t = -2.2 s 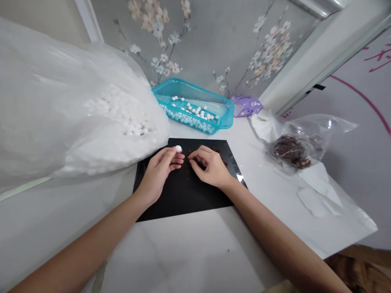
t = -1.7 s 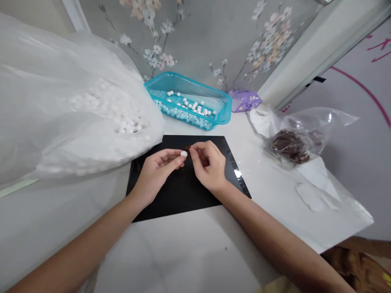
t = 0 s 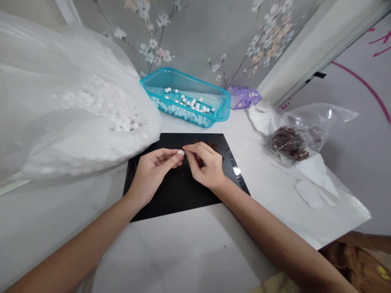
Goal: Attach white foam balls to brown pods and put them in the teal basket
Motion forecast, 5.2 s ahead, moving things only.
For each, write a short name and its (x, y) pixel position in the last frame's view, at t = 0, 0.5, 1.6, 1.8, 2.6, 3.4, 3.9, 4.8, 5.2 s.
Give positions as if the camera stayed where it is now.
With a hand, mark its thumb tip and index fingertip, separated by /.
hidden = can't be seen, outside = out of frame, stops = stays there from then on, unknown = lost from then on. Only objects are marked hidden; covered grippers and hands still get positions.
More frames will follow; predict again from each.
white foam ball: (181, 152) (180, 153) (181, 152) (180, 151) (191, 132) hidden hidden hidden hidden
left hand: (182, 155)/(182, 152) (182, 155)/(182, 153) (182, 155)/(183, 152) (180, 152)/(183, 151) (174, 150)/(178, 149) (175, 155)/(178, 155) (176, 151)/(180, 149) (171, 147)/(174, 145) (172, 148)/(174, 145)
right hand: (190, 153)/(182, 153) (188, 154)/(180, 154) (191, 155)/(184, 152) (189, 156)/(183, 146) (195, 138)/(192, 130) (135, 119)/(134, 119) (177, 157)/(172, 148) (187, 150)/(186, 152) (188, 146)/(189, 147)

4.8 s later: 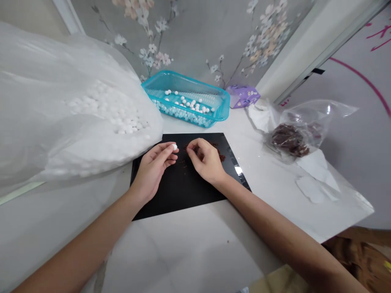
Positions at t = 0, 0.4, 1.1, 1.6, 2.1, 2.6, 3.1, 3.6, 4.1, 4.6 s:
white foam ball: (175, 147) (176, 147) (181, 152) (181, 151) (183, 152) stops
left hand: (174, 147)/(176, 145) (175, 148)/(176, 145) (183, 152)/(182, 147) (182, 152)/(183, 149) (184, 154)/(184, 149) (185, 155)/(184, 150) (186, 156)/(184, 151) (185, 157)/(183, 151) (186, 158)/(184, 152) (184, 155)/(185, 149)
right hand: (189, 150)/(188, 152) (189, 145)/(190, 147) (193, 145)/(195, 141) (190, 148)/(193, 146) (192, 150)/(197, 144) (190, 150)/(198, 145) stops

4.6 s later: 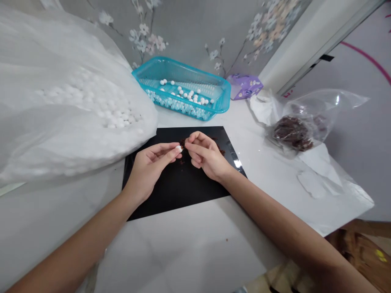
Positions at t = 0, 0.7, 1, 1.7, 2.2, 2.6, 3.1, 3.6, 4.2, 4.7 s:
white foam ball: (179, 149) (179, 150) (179, 149) (174, 146) (208, 96) hidden hidden hidden hidden hidden
left hand: (179, 151)/(180, 145) (178, 147)/(181, 151) (177, 147)/(181, 146) (177, 150)/(175, 143) (168, 147)/(168, 138) (166, 149)/(167, 142) (165, 148)/(165, 147) (158, 138)/(167, 141) (162, 140)/(164, 139) (163, 141)/(164, 140)
right hand: (186, 145)/(193, 143) (186, 147)/(183, 144) (183, 150)/(181, 144) (182, 144)/(181, 146) (210, 99)/(209, 100) (123, 111)/(122, 104) (130, 118)/(130, 117) (164, 144)/(162, 142) (174, 147)/(177, 151) (175, 144)/(174, 148)

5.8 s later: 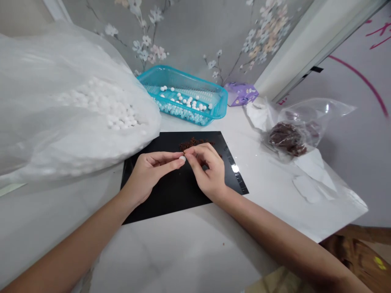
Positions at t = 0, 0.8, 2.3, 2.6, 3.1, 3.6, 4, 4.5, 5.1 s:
right hand: (189, 155)/(185, 155) (185, 169)/(182, 156) (185, 167)/(182, 162) (185, 165)/(187, 156) (185, 167)/(185, 159) (186, 166)/(183, 159) (182, 165)/(184, 151) (185, 165)/(183, 158) (180, 162)/(183, 160)

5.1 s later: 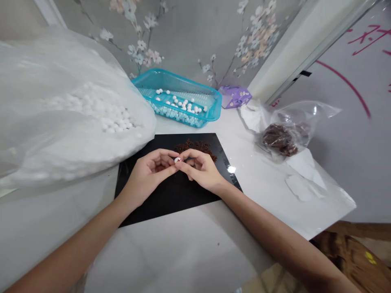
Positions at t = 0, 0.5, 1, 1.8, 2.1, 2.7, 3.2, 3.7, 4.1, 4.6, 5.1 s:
white foam ball: (178, 161) (192, 95) hidden hidden hidden hidden hidden hidden hidden hidden hidden
white foam ball: hidden hidden (101, 124) (166, 149) (167, 150) (168, 150) (170, 151) (171, 152) (176, 156) stops
left hand: (180, 166)/(178, 155) (174, 163)/(169, 148) (167, 161)/(163, 153) (166, 150)/(163, 143) (166, 150)/(164, 145) (167, 151)/(166, 147) (169, 152)/(167, 148) (171, 154)/(168, 148) (176, 159)/(173, 152) stops
right hand: (175, 165)/(178, 162) (194, 102)/(191, 95) (105, 126)/(107, 126) (183, 155)/(178, 151) (181, 156)/(178, 157) (184, 150)/(180, 149) (185, 147)/(185, 144) (185, 148)/(182, 147) (186, 154)/(180, 153) (185, 157)/(177, 154) (178, 162)/(177, 154)

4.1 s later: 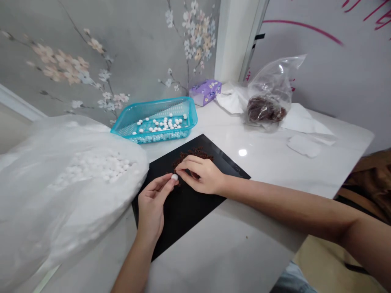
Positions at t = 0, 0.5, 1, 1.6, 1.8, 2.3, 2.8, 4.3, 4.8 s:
left hand: (175, 180)/(172, 174) (174, 181)/(172, 175) (173, 180)/(171, 176) (173, 181)/(170, 177) (173, 181)/(170, 177) (173, 181)/(170, 177) (173, 180)/(170, 175) (148, 180)/(157, 185) (148, 176)/(157, 178)
right hand: (181, 173)/(176, 173) (182, 175)/(175, 175) (178, 183)/(174, 175) (177, 183)/(174, 177) (177, 183)/(173, 178) (176, 183)/(173, 179) (177, 183)/(175, 173) (120, 161)/(120, 162) (156, 180)/(152, 179)

